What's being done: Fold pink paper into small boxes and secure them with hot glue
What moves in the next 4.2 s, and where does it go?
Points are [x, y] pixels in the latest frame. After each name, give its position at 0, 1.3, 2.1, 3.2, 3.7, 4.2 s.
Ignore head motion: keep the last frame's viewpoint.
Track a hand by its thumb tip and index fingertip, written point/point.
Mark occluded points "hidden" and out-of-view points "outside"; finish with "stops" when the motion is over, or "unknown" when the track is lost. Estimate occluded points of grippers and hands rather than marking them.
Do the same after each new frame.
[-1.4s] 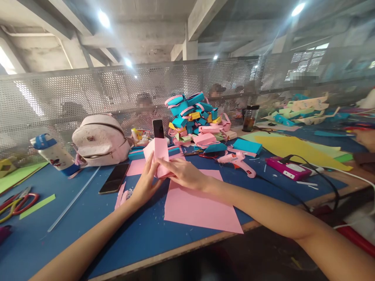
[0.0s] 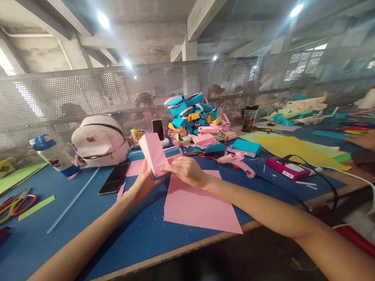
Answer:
folded pink paper: [155, 156] [164, 172] stops
pink hot glue gun: [236, 161] [235, 161] [189, 177] [194, 178] [199, 178] [204, 180]
left hand: [154, 167]/[157, 154] [164, 174]/[159, 161] [160, 170]/[158, 160] stops
right hand: [171, 168]/[162, 170] [234, 169]/[234, 169] [190, 188]/[196, 194] [196, 189]/[200, 195] [202, 190]/[211, 200] [204, 193]/[216, 205]

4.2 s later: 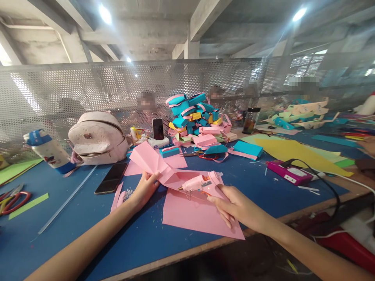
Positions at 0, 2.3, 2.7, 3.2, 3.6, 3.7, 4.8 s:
folded pink paper: [163, 169] [165, 172] [162, 168] [161, 164] [166, 177] [167, 177] [168, 184]
pink hot glue gun: [206, 183] [237, 163] stops
left hand: [159, 169]/[158, 159] [158, 168]/[157, 160] [158, 168]/[156, 159] [162, 174]/[164, 161] [158, 176]/[161, 157] [159, 178]/[162, 164] [158, 188]/[164, 186]
right hand: [207, 196]/[218, 209] [230, 170]/[230, 167] [187, 190]/[188, 188] [183, 175]/[185, 177] [182, 180]/[185, 185] stops

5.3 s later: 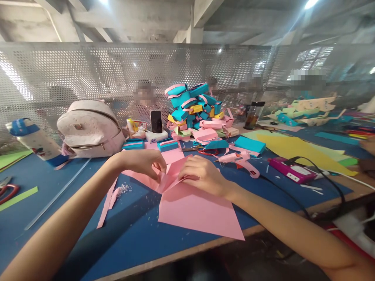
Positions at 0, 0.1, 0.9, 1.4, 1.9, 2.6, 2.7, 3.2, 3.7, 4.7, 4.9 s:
folded pink paper: [163, 181] [164, 181] [168, 187] [168, 188] [169, 188] [169, 189] [168, 188] [168, 187] [170, 186] [171, 160] [177, 152]
left hand: [158, 181]/[163, 179] [159, 181]/[164, 180] [165, 185]/[171, 185] [167, 186]/[174, 188] [169, 187]/[174, 190] [169, 187]/[173, 189] [169, 187]/[173, 187] [168, 190]/[172, 189] [172, 193]/[173, 193] [172, 148]/[177, 146] [180, 167]/[175, 177]
right hand: [179, 178]/[181, 181] [179, 178]/[181, 181] [178, 180]/[179, 181] [179, 180]/[179, 182] [178, 179]/[179, 181] [178, 178]/[179, 181] [178, 179]/[179, 181] [178, 179]/[178, 181] [178, 179]/[178, 180] [184, 168]/[181, 170] [186, 163]/[184, 164]

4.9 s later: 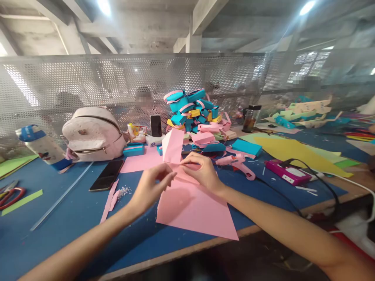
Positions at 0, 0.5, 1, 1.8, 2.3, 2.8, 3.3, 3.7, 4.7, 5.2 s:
folded pink paper: [174, 156] [174, 153] [183, 168] [184, 167] [184, 168] [183, 168] [182, 169] [181, 171] stops
left hand: [176, 170]/[171, 179] [168, 173]/[171, 175] [173, 179]/[174, 186] [179, 186]/[171, 188] [178, 187]/[171, 188] [178, 187]/[172, 188] [180, 188]/[176, 191] [169, 179]/[165, 180] [169, 180]/[165, 179] [169, 180]/[169, 183]
right hand: [182, 166]/[180, 167] [173, 178]/[171, 175] [172, 176]/[172, 176] [172, 177]/[173, 181] [172, 178]/[174, 182] [172, 179]/[174, 183] [174, 174]/[176, 181] [175, 179]/[174, 181] [175, 181]/[173, 184] [174, 176]/[167, 177]

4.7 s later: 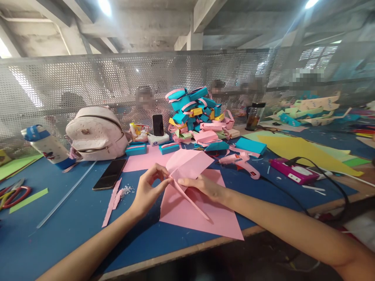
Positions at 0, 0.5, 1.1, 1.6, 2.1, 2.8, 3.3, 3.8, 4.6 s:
right hand: [178, 180]/[176, 183] [177, 175]/[170, 175] [178, 176]/[170, 172] [177, 177]/[171, 176] [176, 175]/[170, 174] [179, 173]/[177, 179] [178, 179]/[173, 179] [178, 181]/[175, 183] [179, 182]/[172, 182]

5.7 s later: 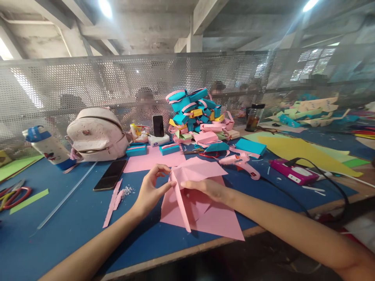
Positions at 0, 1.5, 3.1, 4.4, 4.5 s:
folded pink paper: [189, 176] [191, 177] [185, 167] [168, 165] [167, 165]
left hand: [175, 181]/[170, 173] [178, 185]/[173, 172] [172, 178]/[171, 160] unknown
right hand: [180, 183]/[180, 189] [178, 186]/[173, 184] [185, 166]/[182, 174] [192, 155]/[192, 172] [197, 153]/[192, 165]

